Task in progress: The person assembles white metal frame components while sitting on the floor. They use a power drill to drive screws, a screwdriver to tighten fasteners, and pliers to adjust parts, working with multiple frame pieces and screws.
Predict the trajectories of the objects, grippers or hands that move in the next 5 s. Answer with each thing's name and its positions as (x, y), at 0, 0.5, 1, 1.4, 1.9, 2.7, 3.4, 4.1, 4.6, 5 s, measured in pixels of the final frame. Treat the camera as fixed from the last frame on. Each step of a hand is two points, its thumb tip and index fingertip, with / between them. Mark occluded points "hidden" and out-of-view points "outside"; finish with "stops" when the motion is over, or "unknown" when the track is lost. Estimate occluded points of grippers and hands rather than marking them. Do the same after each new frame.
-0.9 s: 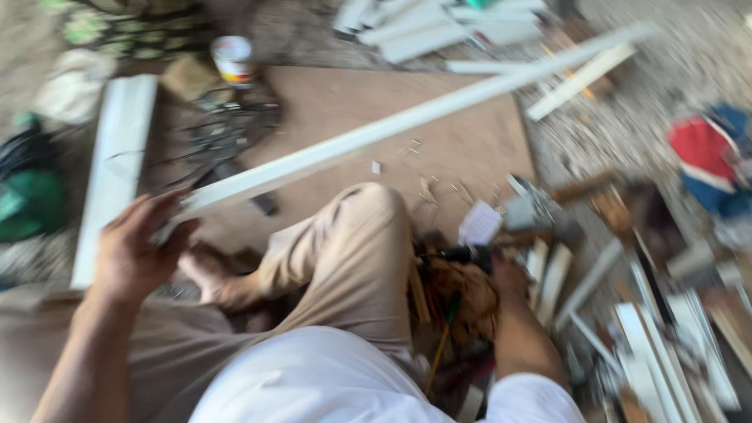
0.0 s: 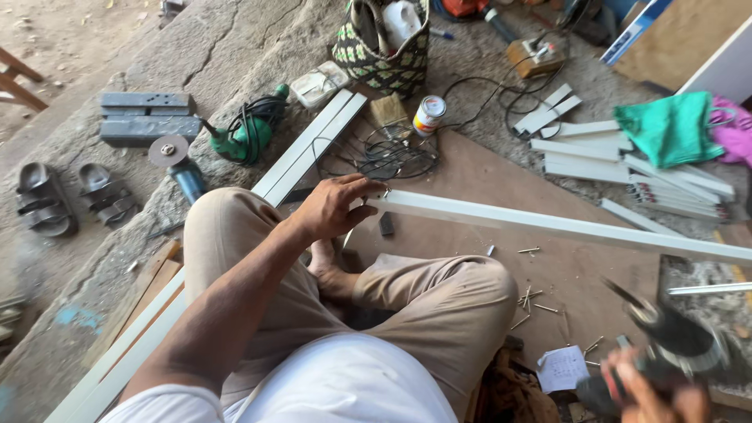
white metal frame assembly: (564, 227) (558, 228) (561, 228) (561, 230) (561, 222) (545, 204) (547, 212) (523, 208) (501, 214) (517, 226)
red and black cordless drill: (670, 352) (550, 173) (535, 146) (523, 139) (527, 120) (526, 121) (536, 138) (580, 201) (553, 201) (558, 213)
left hand: (374, 212)/(383, 186) (380, 211)/(392, 184) (384, 212)/(395, 185) (386, 211)/(396, 185) (402, 207)/(403, 188) (408, 219)/(410, 205) (407, 223)/(412, 211) (403, 216)/(408, 205) (400, 219)/(406, 206) (399, 215)/(402, 201)
right hand: (627, 346)/(636, 332) (570, 212)/(645, 120) (551, 191)/(607, 76) (553, 183)/(585, 64) (568, 172)/(572, 121) (577, 170)/(575, 135) (584, 193)/(572, 152) (574, 245)/(566, 213) (542, 240)/(537, 213) (539, 250)/(538, 224)

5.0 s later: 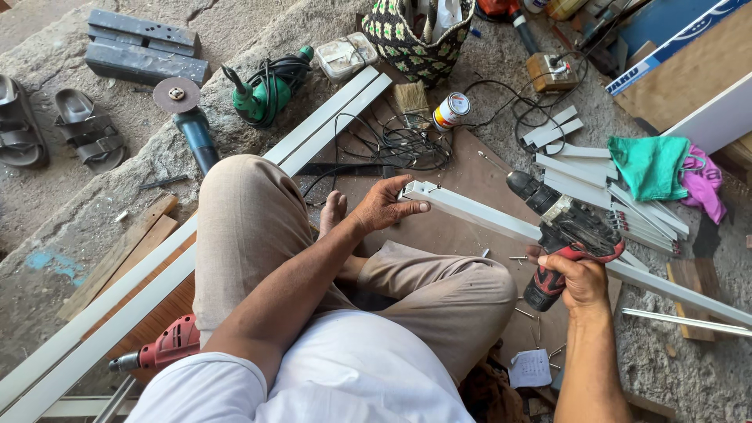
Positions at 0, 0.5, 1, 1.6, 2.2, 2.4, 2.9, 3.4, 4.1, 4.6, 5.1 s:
white metal frame assembly: (535, 236) (537, 235) (539, 237) (574, 252) (584, 260) (582, 259) (576, 257) stops
red and black cordless drill: (570, 229) (573, 224) (573, 221) (640, 238) (626, 210) (626, 204) (617, 187) (586, 163) (568, 165) (564, 167) (555, 169)
left hand: (427, 208)/(428, 194) (430, 208)/(428, 193) (430, 219)/(426, 205) (429, 220)/(426, 208) stops
right hand: (546, 260)/(549, 237) (550, 254)/(551, 231) (555, 251)/(555, 234) (625, 285)/(642, 245) (629, 260)/(633, 205) (631, 258)/(635, 202) (635, 243)/(609, 177) (612, 221)/(564, 165) (589, 217)/(532, 161) (593, 213)/(528, 161) (586, 209)/(522, 160)

